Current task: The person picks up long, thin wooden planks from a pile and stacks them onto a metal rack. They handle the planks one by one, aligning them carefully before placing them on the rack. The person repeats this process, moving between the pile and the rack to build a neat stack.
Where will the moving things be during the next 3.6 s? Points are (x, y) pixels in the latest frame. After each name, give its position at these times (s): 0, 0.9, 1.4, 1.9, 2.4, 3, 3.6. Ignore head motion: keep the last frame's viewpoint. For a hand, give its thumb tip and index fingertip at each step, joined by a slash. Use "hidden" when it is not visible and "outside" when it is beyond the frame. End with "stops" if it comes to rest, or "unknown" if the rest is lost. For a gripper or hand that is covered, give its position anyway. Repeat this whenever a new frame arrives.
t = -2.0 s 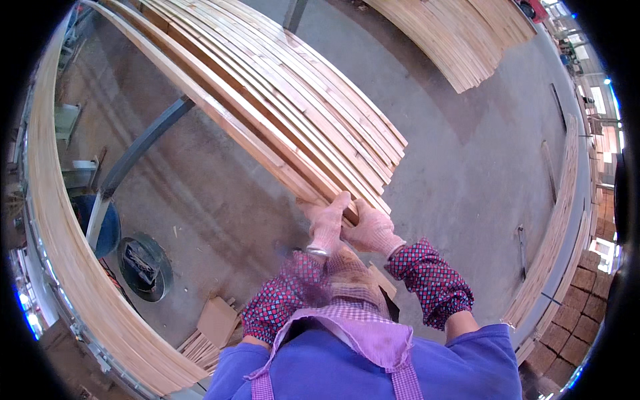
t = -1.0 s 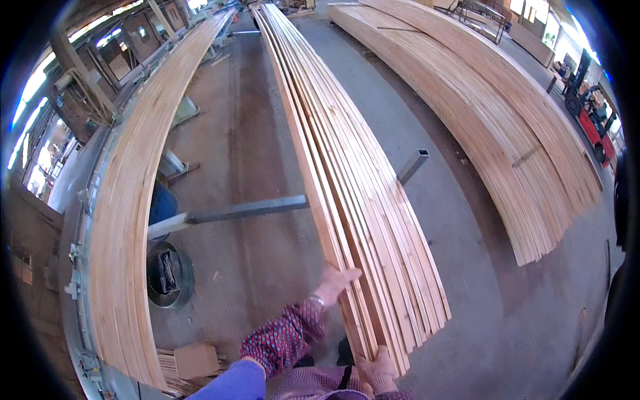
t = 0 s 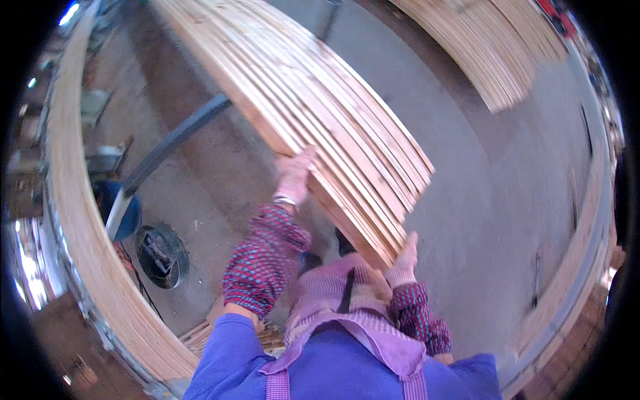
bunch of long wooden planks: hidden (104, 253) (117, 232) (130, 195) (135, 184) (207, 154) (238, 134)
left hand: (311, 147)/(300, 145) (179, 336)/(171, 342) (198, 325)/(198, 323) (242, 301)/(250, 292) (261, 306)/(265, 291) (310, 259)/(289, 244) (349, 240)/(310, 230)
right hand: (415, 234)/(391, 230) (241, 286)/(239, 280) (222, 323)/(227, 317) (264, 309)/(275, 281) (270, 300)/(270, 273) (332, 262)/(326, 256) (350, 250)/(360, 235)

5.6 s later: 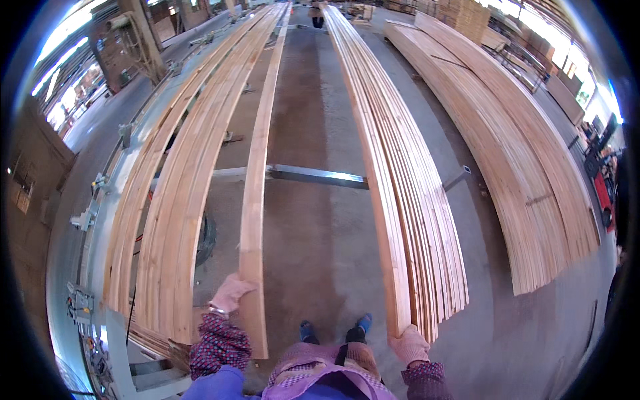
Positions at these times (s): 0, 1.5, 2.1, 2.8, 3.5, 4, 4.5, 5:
long thin wooden plank: (257, 165) (390, 195) (397, 202) (395, 195) hidden hidden hidden hidden
long thin wooden plank: hidden hidden hidden hidden (237, 139) (231, 159) (345, 166) (365, 166)
left hand: (252, 293)/(253, 288) (390, 277)/(371, 252) (394, 283)/(376, 252) (391, 285)/(374, 253) (315, 267)/(288, 242) (214, 290)/(193, 276) (362, 292)/(364, 290) (383, 298)/(364, 280)
right hand: (391, 337)/(410, 332) (395, 362)/(400, 354) (394, 359)/(403, 346) (410, 343)/(410, 347) (410, 351)/(417, 345) (413, 345)/(422, 341) (407, 347)/(419, 342) (410, 347)/(417, 345)

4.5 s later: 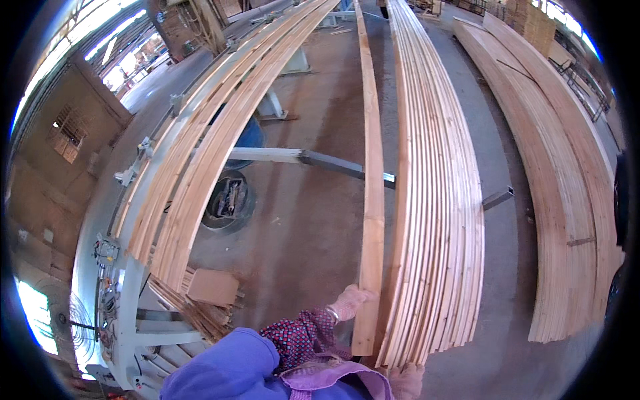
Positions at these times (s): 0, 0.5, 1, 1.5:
long thin wooden plank: (374, 160) (394, 164) (393, 157) (409, 192)
left hand: (367, 295)/(371, 293) (384, 308)/(372, 284) (391, 321)/(378, 291) (363, 308)/(373, 287)
right hand: (391, 366)/(406, 364) (394, 367)/(403, 367) (403, 362)/(413, 363) (420, 385)/(411, 376)

